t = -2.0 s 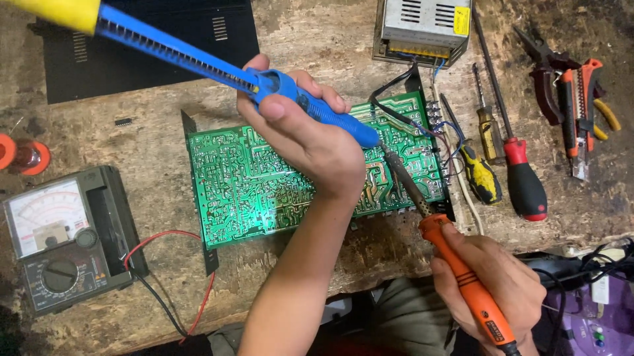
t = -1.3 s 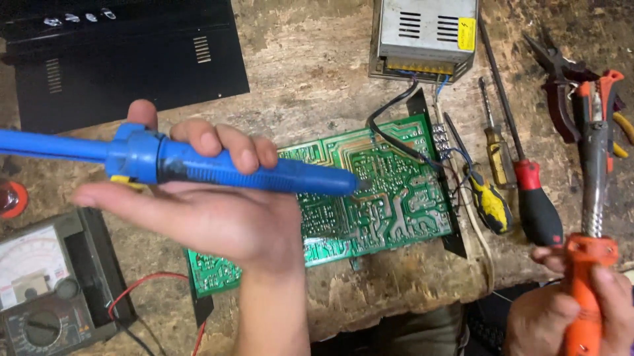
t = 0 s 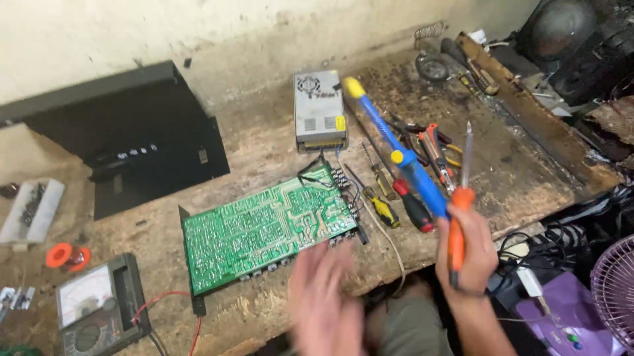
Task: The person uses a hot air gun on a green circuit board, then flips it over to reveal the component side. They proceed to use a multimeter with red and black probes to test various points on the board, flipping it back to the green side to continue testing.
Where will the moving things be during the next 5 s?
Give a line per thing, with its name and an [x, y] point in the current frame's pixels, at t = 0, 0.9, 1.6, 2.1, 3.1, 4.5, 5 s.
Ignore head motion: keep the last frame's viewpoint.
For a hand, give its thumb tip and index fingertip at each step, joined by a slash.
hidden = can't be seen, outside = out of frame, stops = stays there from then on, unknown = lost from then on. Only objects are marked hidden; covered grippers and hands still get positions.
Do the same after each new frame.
blue desoldering pump: [406, 161] [393, 139] stops
orange soldering iron: [462, 206] [461, 27] [472, 54] [472, 54] [472, 54] [472, 54] hidden
circuit board with black end plates: [267, 229] [267, 229] [269, 222] [220, 257] [185, 237] [254, 259] [254, 260]
small screwdriver with amber handle: [380, 178] [380, 178] [380, 178] [380, 178] [380, 178] [350, 230] [316, 246]
left hand: [362, 262]/[311, 216] [202, 352]/[202, 342] [190, 247]/[192, 247] outside/[42, 332] [113, 295]/[65, 254] [278, 250]/[280, 236] [285, 247]/[289, 235]
right hand: [440, 221]/[446, 209] [468, 19]/[465, 29] [336, 209]/[340, 189] [311, 218]/[327, 185] [293, 168]/[267, 170] [352, 240]/[345, 227] [326, 260]/[323, 247]

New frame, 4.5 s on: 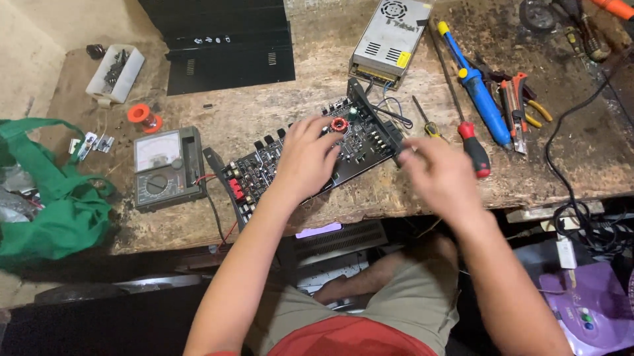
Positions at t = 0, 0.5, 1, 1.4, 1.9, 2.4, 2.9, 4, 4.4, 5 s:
small screwdriver with amber handle: [408, 149] [371, 157] [362, 164] [360, 167] [357, 166] [362, 166] [424, 179] [449, 135] stops
left hand: [336, 149]/[341, 138] [339, 153]/[344, 144] [340, 156]/[345, 148] [340, 155]/[345, 147] [342, 155]/[347, 147] [345, 154]/[349, 144] [348, 149]/[342, 143] [347, 147]/[344, 136] [345, 152]/[346, 155] [170, 94]/[175, 100]
right hand: [411, 155]/[407, 143] [381, 167]/[380, 156] [374, 169]/[373, 163] [374, 178]/[371, 166] [369, 180]/[367, 169] [365, 184]/[368, 171] [420, 183]/[430, 165] [431, 176]/[442, 157] [427, 171]/[432, 163] [424, 168]/[426, 162]

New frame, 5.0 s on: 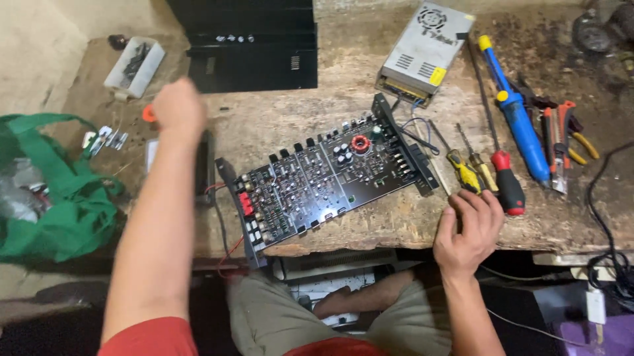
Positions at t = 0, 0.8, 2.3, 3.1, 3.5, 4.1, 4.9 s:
circuit board with black end plates: [322, 180] [320, 182] [343, 163] [346, 163] [353, 162] stops
small black IC chip: hidden hidden hidden hidden [201, 165] [201, 189] [186, 175]
left hand: [187, 96]/[191, 102] [260, 215]/[227, 191] [231, 221]/[213, 209] [189, 99]/[190, 92] [196, 172]/[188, 163] [203, 199]/[188, 173] [185, 179]/[173, 165]
right hand: [451, 205]/[453, 199] [445, 205]/[451, 194] [437, 196]/[441, 197] stops

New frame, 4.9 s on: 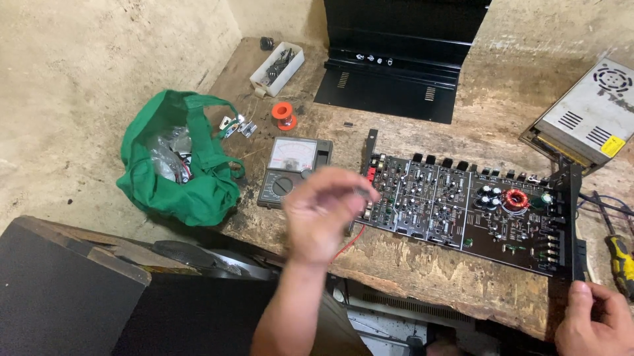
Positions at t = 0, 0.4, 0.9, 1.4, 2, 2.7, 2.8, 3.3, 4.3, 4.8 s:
circuit board with black end plates: [468, 210] [461, 206] [463, 211] [469, 209] [467, 214] [459, 187] stops
small black IC chip: [363, 193] [324, 153] hidden hidden hidden hidden hidden hidden hidden hidden
grey analog multimeter: [294, 170] [294, 170] [294, 170] [294, 170] [294, 170] [309, 183] [311, 183] [303, 182] stops
red multimeter probe with lead: [349, 242] [349, 242] [349, 242] [329, 283] [337, 294] outside [390, 344] [457, 349] outside outside
black multimeter probe with lead: [325, 236] [325, 236] [325, 236] [322, 285] [316, 300] [358, 345] [363, 332] outside [585, 353] [578, 301]
left hand: [358, 196]/[356, 180] [325, 157]/[323, 146] [327, 276]/[291, 261] [320, 301]/[332, 298] [324, 312]/[336, 299] [343, 322]/[367, 340] [351, 313]/[378, 322] outside outside outside
right hand: [582, 284]/[584, 286] [579, 283]/[580, 286] [582, 290]/[586, 291] [416, 341]/[412, 319] [348, 229]/[351, 225] outside outside outside [573, 352]/[566, 328] unknown

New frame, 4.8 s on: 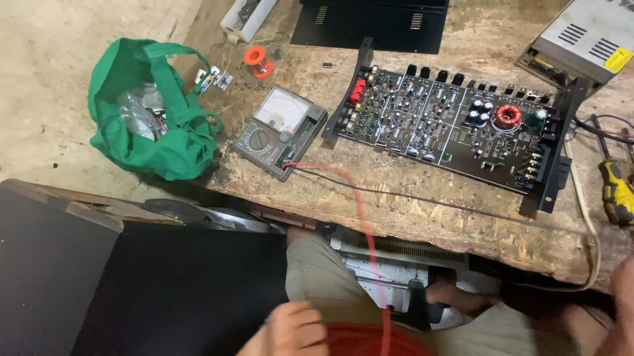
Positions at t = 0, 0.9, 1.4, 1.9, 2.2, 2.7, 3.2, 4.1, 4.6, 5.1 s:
red multimeter probe with lead: [384, 321] [468, 113] [471, 133] [472, 135] [473, 135] [473, 134] [469, 137] [471, 138] [457, 114] [464, 122]
black multimeter probe with lead: [553, 226] [552, 142] [554, 145] [541, 158] [542, 160] [543, 159] [545, 157] [547, 154] [550, 144] [534, 145]
left hand: [335, 345]/[317, 351] [499, 111]/[504, 102] [502, 133]/[505, 128] [503, 139]/[505, 136] [505, 139]/[505, 137] [505, 140]/[506, 138] [500, 140]/[503, 138] [499, 140]/[499, 139] [486, 109]/[486, 108] [493, 119]/[488, 122]

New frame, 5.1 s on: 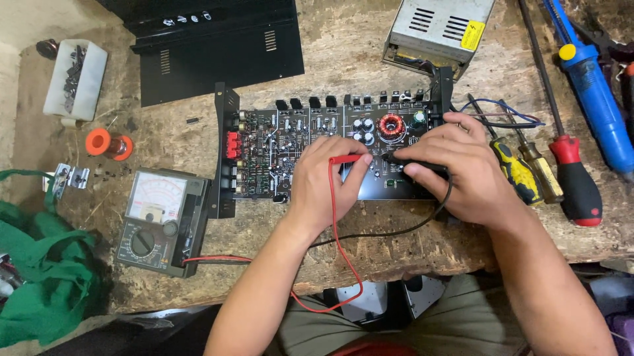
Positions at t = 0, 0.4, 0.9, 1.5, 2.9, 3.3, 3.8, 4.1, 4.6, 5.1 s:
red multimeter probe with lead: [348, 158] [348, 157] [346, 157] [351, 159] [354, 160] [353, 158] [342, 152] [336, 151] [376, 181] [382, 178]
black multimeter probe with lead: [421, 164] [421, 164] [424, 163] [423, 165] [428, 166] [428, 161] [425, 124] [427, 129] [447, 123] [435, 122]
left hand: [370, 156]/[368, 155] [369, 156]/[369, 153] [366, 155]/[367, 151] [369, 157]/[369, 156] [365, 161]/[367, 155] [364, 160]/[366, 152] [358, 143]/[359, 136] [357, 136]/[354, 134] [392, 162]/[385, 165] [388, 158]/[383, 165]
right hand: [406, 170]/[397, 156] [404, 168]/[395, 155] [406, 166]/[397, 155] [406, 170]/[395, 158] [409, 169]/[399, 158] [411, 160]/[401, 153] [398, 124]/[402, 114] [409, 122]/[405, 120] [429, 108]/[430, 106] [417, 123]/[414, 102]

